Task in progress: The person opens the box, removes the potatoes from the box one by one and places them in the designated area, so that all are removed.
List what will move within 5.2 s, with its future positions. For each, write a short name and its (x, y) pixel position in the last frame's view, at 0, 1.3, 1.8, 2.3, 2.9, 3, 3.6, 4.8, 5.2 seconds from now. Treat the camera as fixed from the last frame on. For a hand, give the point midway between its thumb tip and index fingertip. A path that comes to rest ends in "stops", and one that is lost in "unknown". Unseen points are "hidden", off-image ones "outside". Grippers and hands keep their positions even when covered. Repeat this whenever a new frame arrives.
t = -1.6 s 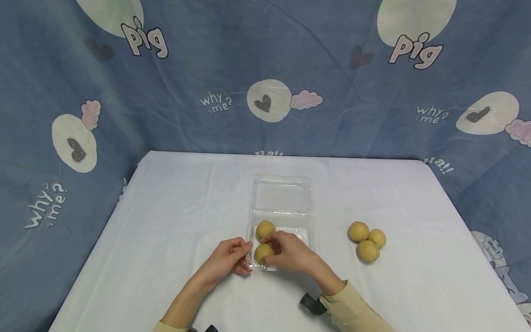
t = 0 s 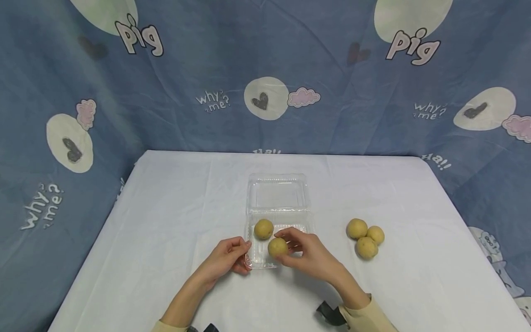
small yellow potato: (278, 248) (299, 254) (311, 256) (321, 262) (332, 270) (333, 271) (346, 275) (377, 276) (383, 271)
right hand: (268, 247) (290, 253) (302, 255) (312, 261) (323, 268) (324, 269) (337, 272) (367, 270) (373, 265)

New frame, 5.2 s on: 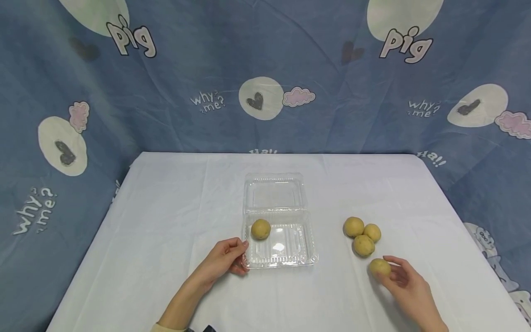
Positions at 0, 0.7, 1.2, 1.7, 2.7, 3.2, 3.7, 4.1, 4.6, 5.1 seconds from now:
small yellow potato: (380, 268) (383, 259) (383, 254) (382, 250) (384, 254) stops
right hand: (370, 263) (374, 253) (376, 248) (378, 244) (384, 249) (387, 264) (355, 278) (342, 278) (334, 268) (323, 256)

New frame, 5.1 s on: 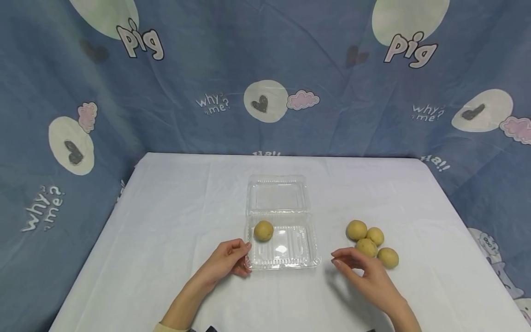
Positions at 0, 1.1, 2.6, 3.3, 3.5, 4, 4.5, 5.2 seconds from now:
right hand: (326, 259) (295, 249) (263, 226) (258, 227) (257, 228) (253, 234) (251, 237) (256, 237)

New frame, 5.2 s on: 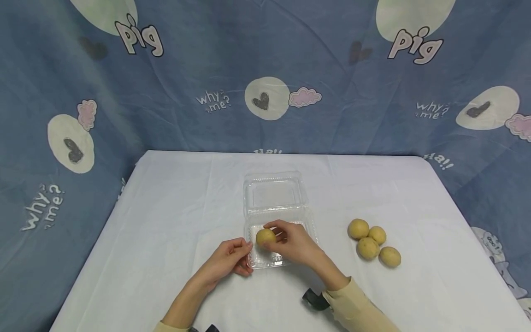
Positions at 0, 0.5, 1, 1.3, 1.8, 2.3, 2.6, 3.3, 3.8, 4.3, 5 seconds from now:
small yellow potato: (265, 239) (270, 241) (277, 245) (284, 245) (293, 248) (305, 255) (312, 258) (330, 265) (341, 269) (352, 273) (370, 277)
right hand: (257, 236) (261, 239) (267, 244) (274, 243) (283, 247) (295, 253) (302, 256) (321, 262) (332, 267) (344, 269) (361, 271)

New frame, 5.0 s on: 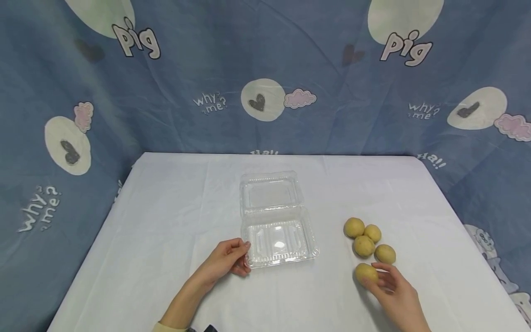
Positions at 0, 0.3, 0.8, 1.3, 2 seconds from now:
small yellow potato: (366, 275) (372, 274) (376, 273) (377, 269) (377, 266)
right hand: (357, 269) (364, 269) (367, 267) (370, 265) (374, 262)

